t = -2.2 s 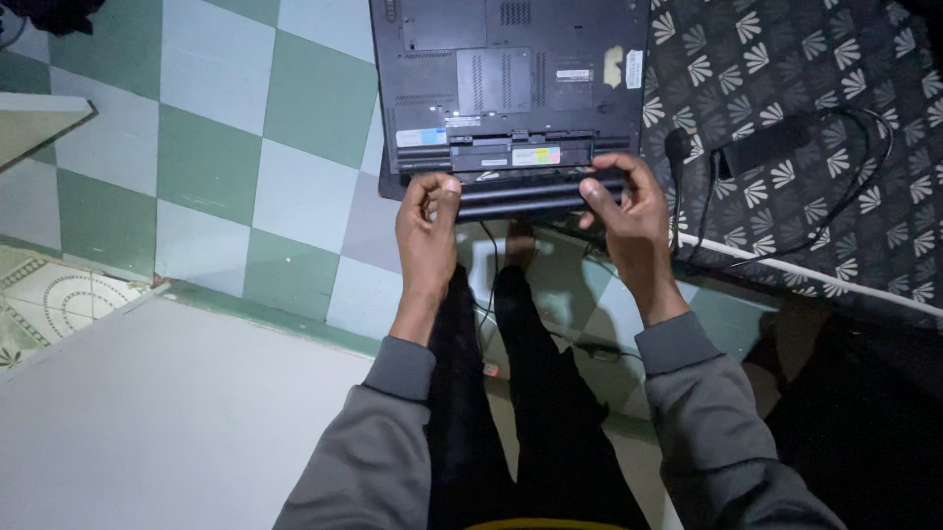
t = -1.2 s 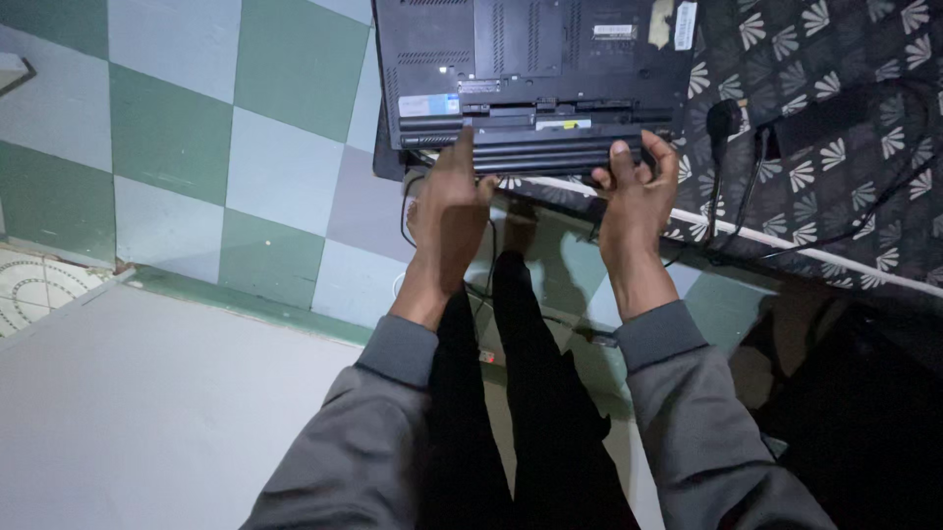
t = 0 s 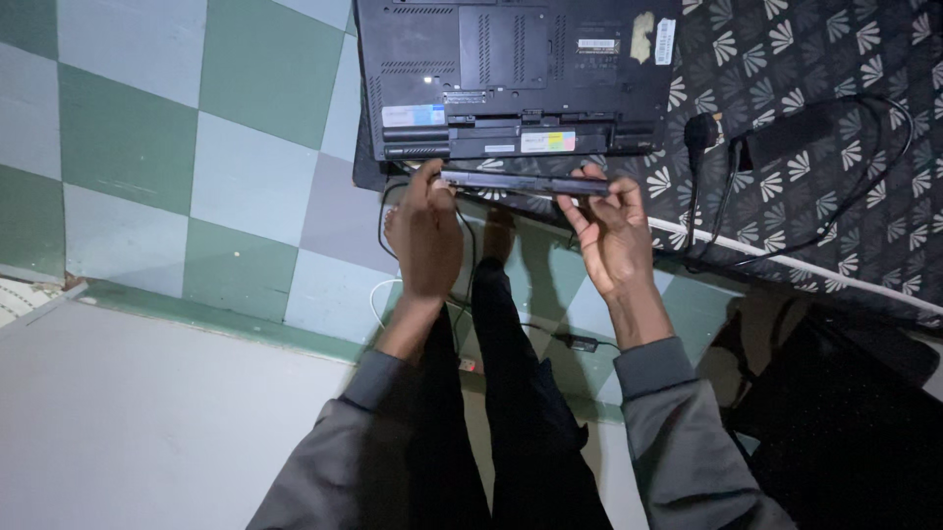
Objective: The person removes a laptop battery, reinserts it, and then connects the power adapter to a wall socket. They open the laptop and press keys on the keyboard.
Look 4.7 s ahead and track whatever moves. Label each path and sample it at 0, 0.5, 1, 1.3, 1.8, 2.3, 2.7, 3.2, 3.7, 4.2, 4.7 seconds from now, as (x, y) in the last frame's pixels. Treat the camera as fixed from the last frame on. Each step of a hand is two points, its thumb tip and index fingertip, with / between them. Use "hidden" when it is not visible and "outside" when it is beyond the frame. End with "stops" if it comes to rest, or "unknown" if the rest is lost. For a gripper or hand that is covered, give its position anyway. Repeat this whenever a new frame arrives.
black laptop battery with yellow label: (523, 183) (525, 176) (528, 165) (530, 166) (530, 163) (533, 161) (534, 155) (538, 152) (543, 170) (533, 157) (529, 156)
left hand: (438, 185)/(443, 166) (440, 188)/(440, 165) (441, 189)/(434, 145) (444, 198)/(436, 150) (447, 185)/(435, 147) (452, 179)/(434, 135) (451, 175)/(430, 125) (466, 179)/(446, 136) (472, 156)/(473, 145) (453, 143)/(473, 130) (449, 145)/(450, 130)
right hand: (592, 195)/(613, 186) (607, 184)/(616, 174) (608, 185)/(623, 146) (605, 185)/(620, 124) (608, 184)/(622, 119) (619, 185)/(640, 122) (619, 185)/(642, 123) (634, 158)/(625, 125) (639, 136)/(615, 143) (624, 128)/(606, 135) (614, 129)/(612, 128)

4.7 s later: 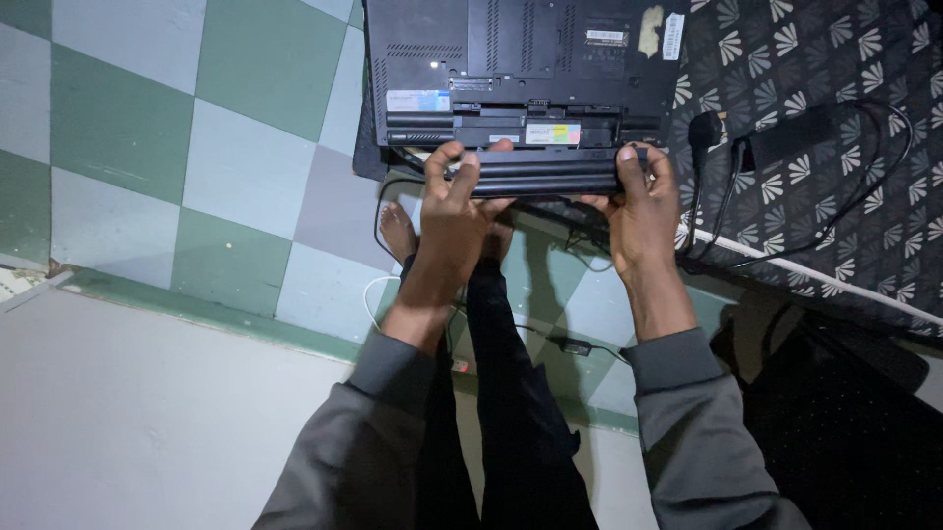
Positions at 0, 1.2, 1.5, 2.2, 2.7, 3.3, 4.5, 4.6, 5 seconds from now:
black laptop battery with yellow label: (544, 172) (552, 141) (548, 141) (538, 152) (538, 139) (541, 140) (541, 141) (536, 159) (451, 206)
left hand: (466, 158)/(467, 144) (465, 158)/(457, 159) (467, 147)/(464, 150) (451, 173)/(457, 160) (430, 172)/(459, 156) (463, 154)/(473, 157) (469, 158)/(470, 147) (471, 175)/(473, 172) (364, 195)/(379, 197)
right hand: (629, 150)/(626, 148) (618, 148)/(641, 143) (616, 159)/(619, 162) (607, 157)/(600, 158) (606, 143)/(591, 162) (609, 140)/(594, 158) (603, 154)/(629, 160) (599, 165)/(620, 165) (577, 192)/(624, 152)

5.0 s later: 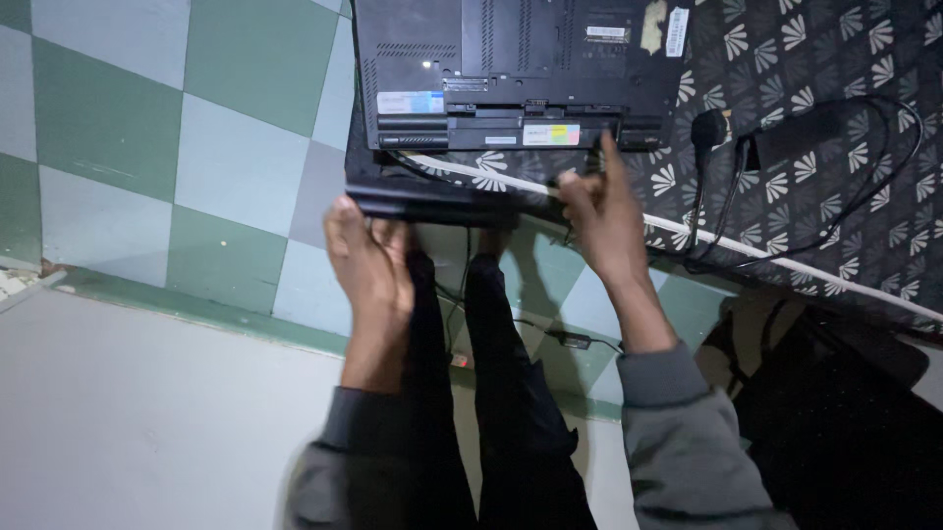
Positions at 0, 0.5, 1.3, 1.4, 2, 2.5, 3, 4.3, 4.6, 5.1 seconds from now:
black laptop battery with yellow label: (432, 202) (425, 193) (419, 186) (418, 192) (418, 190) (409, 192) (410, 189) (413, 178) (417, 182) (423, 182)
left hand: (339, 193)/(357, 195) (362, 122)/(375, 128) (353, 126)/(371, 124) (357, 124)/(373, 127) (358, 129)/(371, 129) (346, 134)/(357, 131) (343, 130)/(355, 129) (344, 124)/(357, 126) (358, 128)/(361, 130) (350, 129)/(355, 136)
right hand: (564, 182)/(614, 137) (557, 183)/(571, 144) (489, 182)/(493, 131) (492, 163)/(479, 123) (476, 185)/(466, 121) (466, 193)/(446, 165) (528, 162)/(571, 116) (640, 141)/(645, 109) (576, 134)/(609, 80) (603, 130)/(642, 84)

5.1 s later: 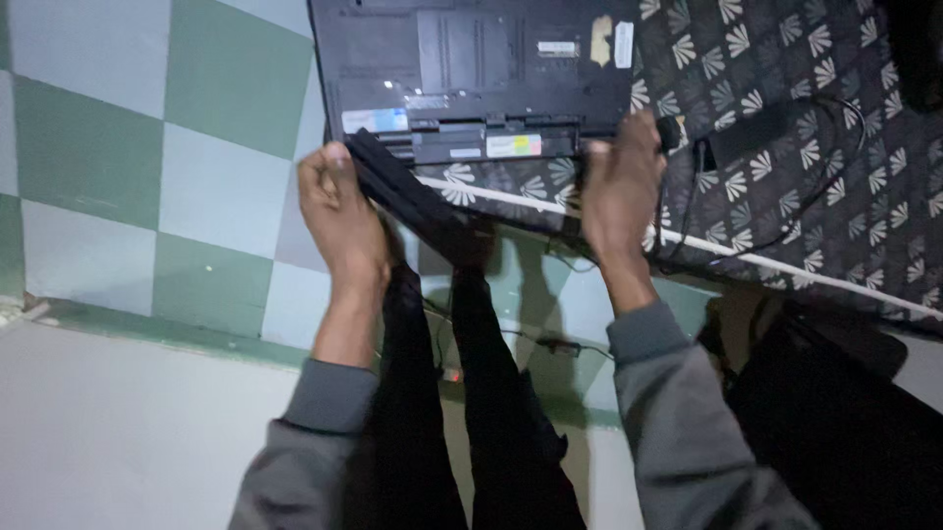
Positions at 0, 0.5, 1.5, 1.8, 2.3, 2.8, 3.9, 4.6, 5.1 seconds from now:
black laptop battery with yellow label: (411, 199) (463, 168) (559, 197) (556, 201) (529, 217) (447, 226) (413, 274) (390, 288) (395, 291)
left hand: (338, 147)/(344, 152) (363, 156)/(382, 157) (387, 178)/(368, 113) (400, 190)/(334, 138) (436, 200)/(399, 134) (369, 240)/(389, 247) (339, 282)/(354, 290) (316, 299)/(332, 306) (323, 303)/(340, 310)
right hand: (590, 150)/(629, 107) (619, 191)/(606, 173) (621, 175)/(599, 181) (619, 180)/(601, 183) (591, 184)/(577, 201) (571, 184)/(629, 123) (512, 154)/(574, 122) (520, 142)/(539, 136) (475, 181)/(483, 136)

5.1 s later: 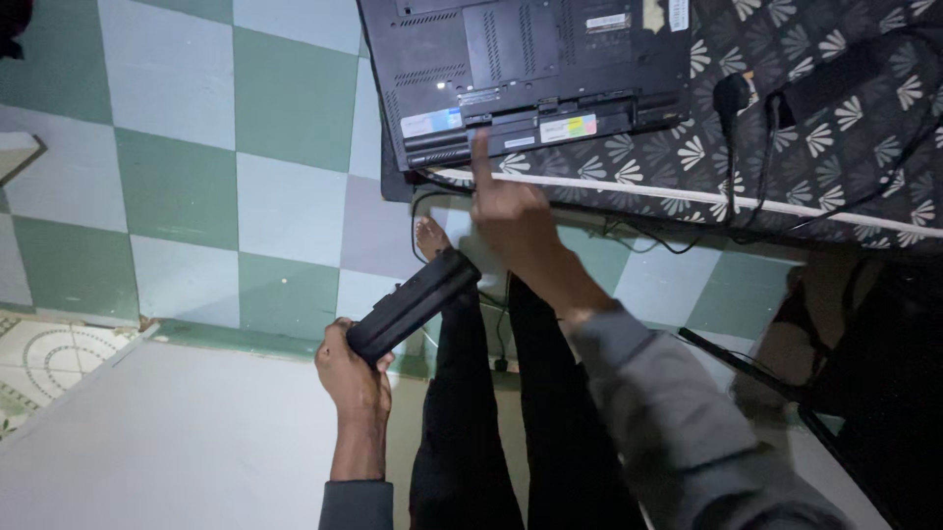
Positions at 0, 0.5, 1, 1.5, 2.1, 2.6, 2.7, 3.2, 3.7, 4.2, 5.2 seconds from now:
black laptop battery with yellow label: (413, 305) (415, 306) (411, 302) (411, 299) (416, 297) (420, 297) (421, 296) (422, 288) (430, 289) (425, 283) (439, 267)
left hand: (343, 321)/(361, 326) (339, 318)/(356, 325) (337, 318)/(355, 327) (338, 316)/(355, 325) (341, 315)/(361, 322) (346, 315)/(366, 325) (349, 313)/(367, 324) (347, 307)/(364, 317) (353, 302)/(369, 311) (350, 298)/(367, 305) (362, 276)/(379, 292)
right hand: (485, 190)/(491, 142) (496, 171)/(488, 148) (526, 150)/(556, 107) (472, 155)/(527, 98) (468, 164)/(503, 108) (455, 181)/(447, 123) (451, 184)/(438, 123) (537, 152)/(581, 97) (532, 192)/(566, 176) (558, 202)/(578, 175) (570, 202)/(593, 166)

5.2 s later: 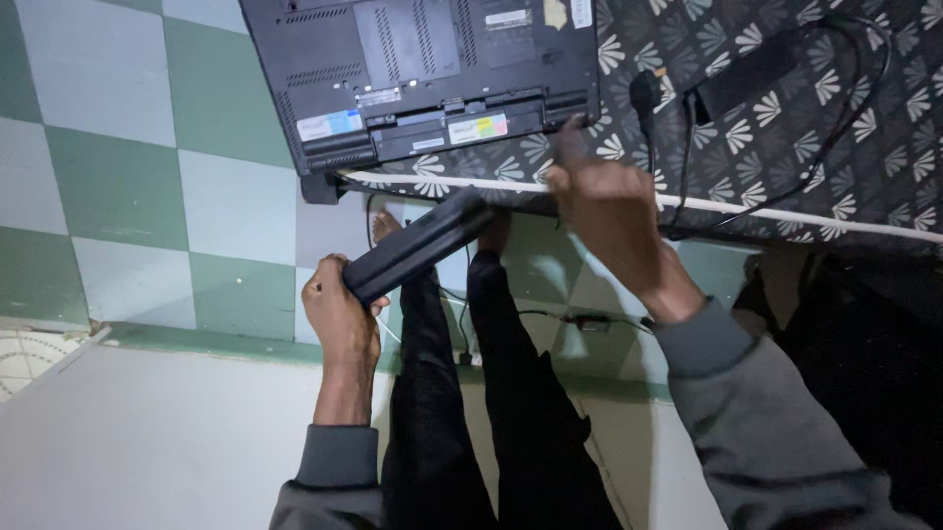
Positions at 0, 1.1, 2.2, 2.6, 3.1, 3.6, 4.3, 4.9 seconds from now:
black laptop battery with yellow label: (417, 246) (481, 141) (471, 123) (470, 118) (463, 114) (458, 113) (463, 107) (461, 99)
left hand: (336, 255)/(354, 271) (400, 154)/(403, 150) (392, 152)/(409, 155) (384, 146)/(400, 152) (383, 139)/(401, 148) (379, 138)/(404, 151) (411, 146)/(342, 65) (403, 140)/(333, 66)
right hand: (549, 177)/(572, 140) (559, 145)/(560, 139) (554, 123)/(541, 136) (555, 115)/(542, 123) (545, 112)/(537, 126) (538, 108)/(531, 124) (507, 137)/(559, 33) (525, 130)/(568, 29)

